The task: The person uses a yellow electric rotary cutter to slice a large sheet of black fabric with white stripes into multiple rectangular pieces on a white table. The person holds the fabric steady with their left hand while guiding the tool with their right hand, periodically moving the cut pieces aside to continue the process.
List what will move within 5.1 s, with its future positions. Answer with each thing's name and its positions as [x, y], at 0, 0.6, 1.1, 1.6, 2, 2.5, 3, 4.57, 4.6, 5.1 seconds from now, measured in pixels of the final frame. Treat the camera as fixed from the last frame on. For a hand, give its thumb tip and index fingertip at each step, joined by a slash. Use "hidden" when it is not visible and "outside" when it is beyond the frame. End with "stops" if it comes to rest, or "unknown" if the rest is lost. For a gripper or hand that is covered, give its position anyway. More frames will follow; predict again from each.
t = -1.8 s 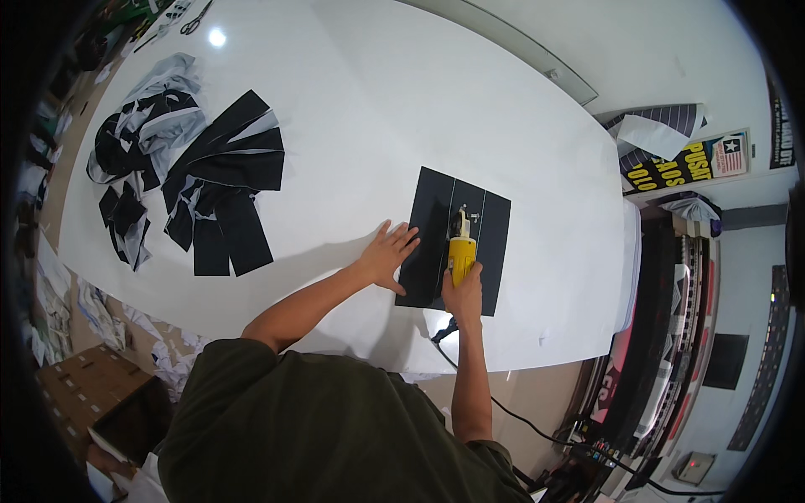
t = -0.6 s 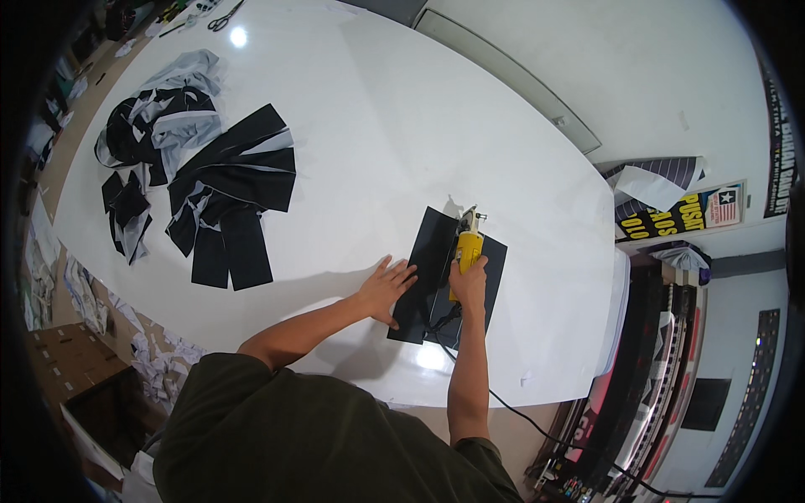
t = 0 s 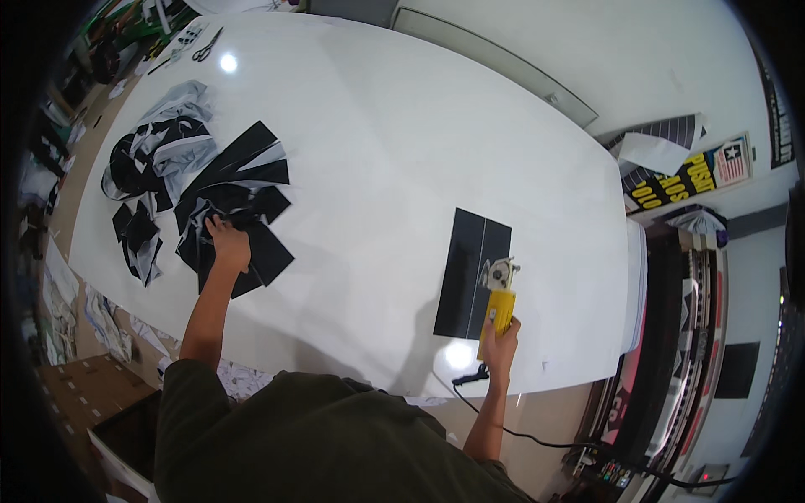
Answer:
yellow electric rotary cutter: [501, 303] [455, 391] [436, 381] [433, 374] [436, 367] [442, 341] [451, 314] [469, 244] [468, 244] [473, 231]
narrow black fabric strip: [249, 231] [265, 258] stops
black fabric rectangle with one white line: [474, 273] [478, 286] [457, 289] [452, 285] [446, 280] [438, 274] [434, 269] hidden hidden [420, 262]
left hand: [245, 269]/[230, 238] [417, 323]/[434, 275] [389, 323]/[409, 268] [387, 322]/[409, 268] unknown
right hand: [490, 320]/[507, 317] [440, 411]/[464, 403] [418, 400]/[443, 392] [414, 394]/[443, 387] [418, 387]/[443, 381] [427, 363]/[448, 360] [435, 336]/[456, 333] [457, 264]/[478, 263] [457, 263]/[478, 262] [462, 248]/[484, 248]

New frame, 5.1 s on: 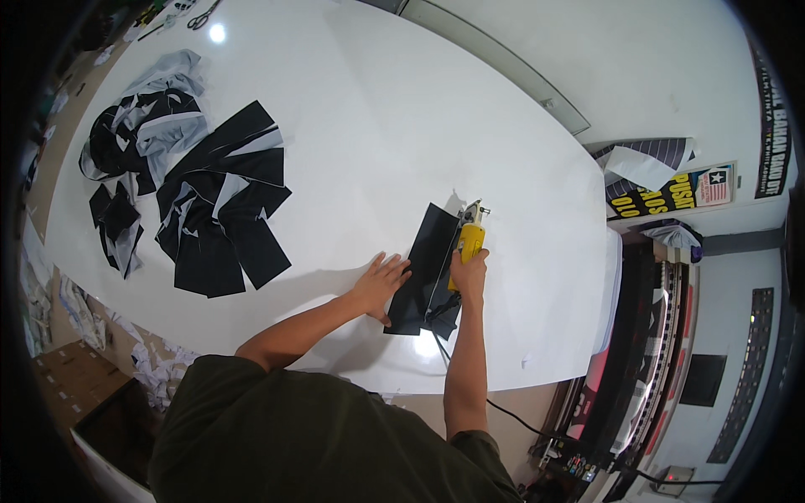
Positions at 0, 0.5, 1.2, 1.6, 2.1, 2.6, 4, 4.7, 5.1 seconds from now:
yellow electric rotary cutter: [472, 236] [520, 318] [459, 364] [437, 349] [464, 354] [526, 363] stops
black fabric rectangle with one white line: [431, 270] [443, 266] [188, 232] hidden hidden hidden hidden hidden hidden
long black fabric sheet with white stripes: hidden hidden hidden [163, 134] [165, 96] hidden [397, 201] [359, 241] [361, 245]
pile of black fabric strips: [224, 199] [224, 199] [173, 219] [149, 221] stops
left hand: [386, 324]/[407, 272] [437, 316]/[451, 293] [191, 222]/[183, 204] [160, 178]/[149, 171] [172, 54]/[169, 51] unknown
right hand: [458, 251]/[478, 253] [516, 315]/[519, 320] [460, 333]/[465, 332] [451, 320]/[451, 323] [462, 323]/[477, 327] [522, 291]/[535, 296] [403, 320]/[398, 324] [405, 333]/[401, 340] [378, 332]/[379, 333]

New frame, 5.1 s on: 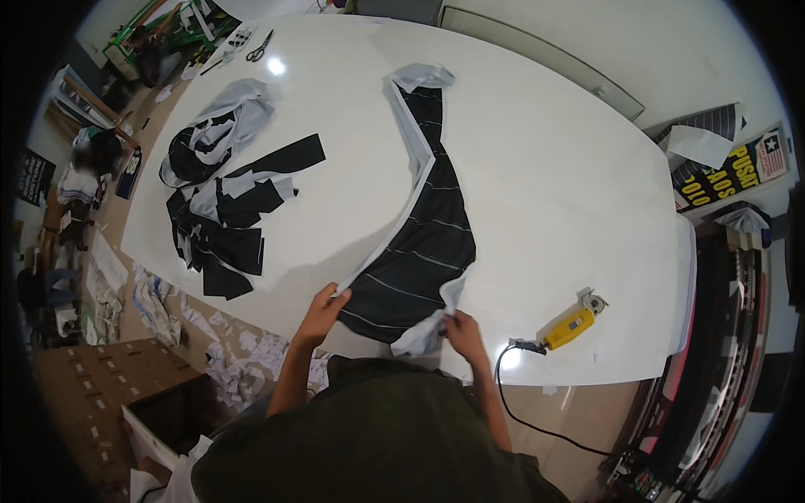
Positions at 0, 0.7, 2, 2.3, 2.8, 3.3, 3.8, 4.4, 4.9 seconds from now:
long black fabric sheet with white stripes: [425, 233] [435, 135] [493, 206] [488, 223] [563, 16] [496, 171] [503, 212] [498, 217] [474, 251]
left hand: [347, 296]/[347, 300] [394, 59]/[387, 45] [408, 267]/[394, 264] [401, 280]/[405, 292] outside [389, 236]/[386, 234] [369, 306]/[364, 295] [439, 267]/[437, 247] [461, 249]/[466, 219]
right hand: [445, 319]/[447, 322] [561, 94]/[547, 83] [495, 295]/[506, 294] [525, 322]/[519, 304] [693, 50]/[688, 37] [509, 263]/[501, 260] [495, 344]/[499, 340] [485, 252]/[495, 241] [495, 239]/[508, 217]

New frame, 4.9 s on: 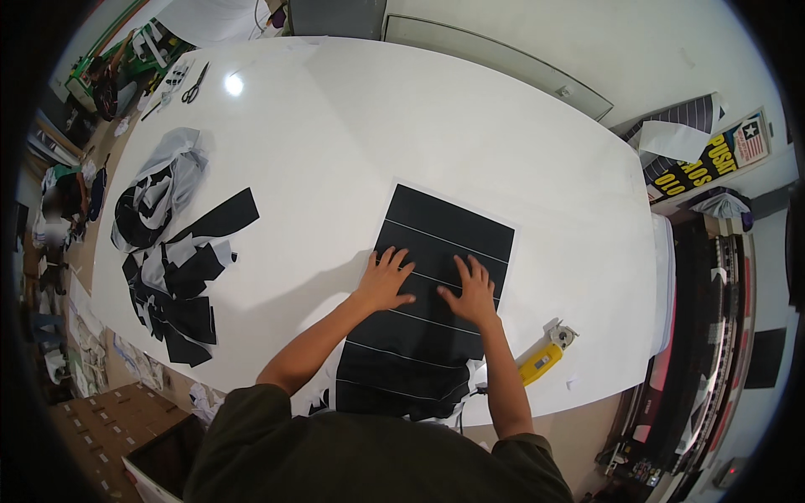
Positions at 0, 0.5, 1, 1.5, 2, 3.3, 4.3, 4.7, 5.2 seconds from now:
yellow electric rotary cutter: [543, 360] [543, 360] [543, 360] [543, 360] [543, 360] [477, 437] [459, 401] [463, 373] [469, 331]
long black fabric sheet with white stripes: [425, 302] [390, 270] [395, 176] [401, 186] [405, 206] [396, 252] [391, 257] [391, 253] [391, 243]
left hand: [411, 300]/[414, 268] [360, 163]/[347, 141] [382, 266]/[369, 226] [383, 299]/[361, 248] [386, 354]/[360, 301] [382, 373]/[377, 316] stops
right hand: [448, 285]/[461, 260] [454, 180]/[476, 160] [428, 272]/[433, 251] [431, 287]/[447, 277] [458, 316]/[468, 311] [461, 446]/[482, 439] [447, 412]/[466, 406] [453, 383]/[474, 378] [459, 343]/[481, 338]

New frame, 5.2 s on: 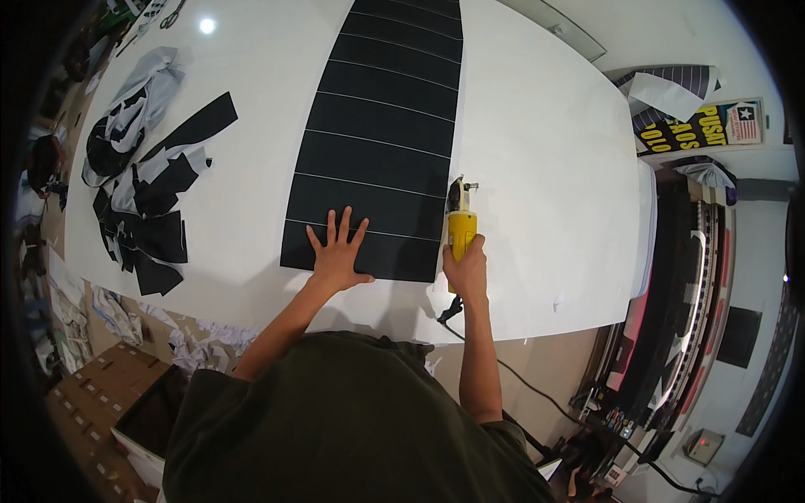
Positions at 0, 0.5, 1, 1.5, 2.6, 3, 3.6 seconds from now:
yellow electric rotary cutter: [462, 228] [468, 177] [472, 136] [475, 97] [454, 249] [453, 203] [452, 190]
long black fabric sheet with white stripes: [379, 140] [380, 130] [380, 123] [384, 115] [364, 149] hidden hidden
right hand: [448, 247]/[470, 244] [456, 196]/[477, 194] [460, 152]/[483, 151] [462, 111]/[485, 111] [444, 271]/[466, 262] [443, 223]/[464, 218] [443, 211]/[465, 205]

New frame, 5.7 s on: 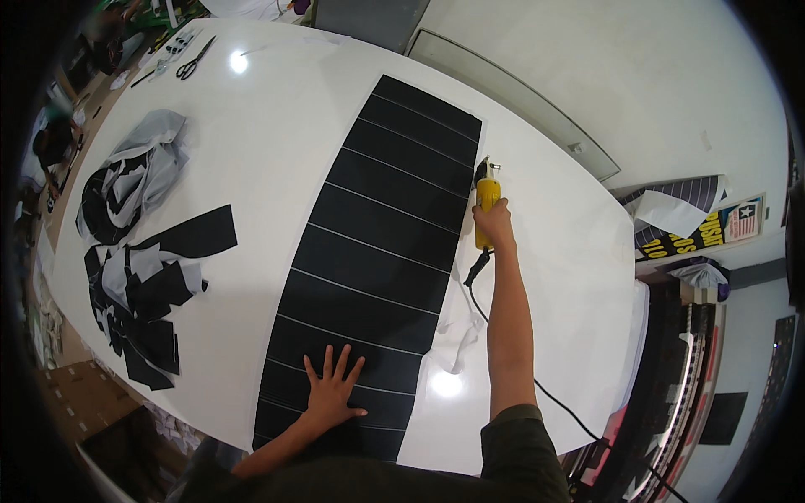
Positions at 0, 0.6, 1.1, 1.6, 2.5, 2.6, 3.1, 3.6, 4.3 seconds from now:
yellow electric rotary cutter: [488, 196] [494, 159] [497, 139] [514, 152] [415, 434] [419, 441] [418, 426] [419, 417] [410, 377]
long black fabric sheet with white stripes: [375, 264] [381, 248] [384, 232] [340, 264] [265, 363] stops
left hand: [364, 415]/[362, 360] [365, 422]/[361, 369] [363, 417]/[360, 360] [296, 459]/[281, 412] [309, 400]/[292, 345] [316, 408]/[301, 350] unknown
right hand: [476, 207]/[497, 207] [482, 167]/[505, 167] [486, 146]/[507, 147] [503, 159]/[522, 166] [410, 455]/[431, 436] [415, 462]/[435, 445] [410, 445]/[431, 429] [411, 437]/[430, 421] [404, 396]/[424, 385]

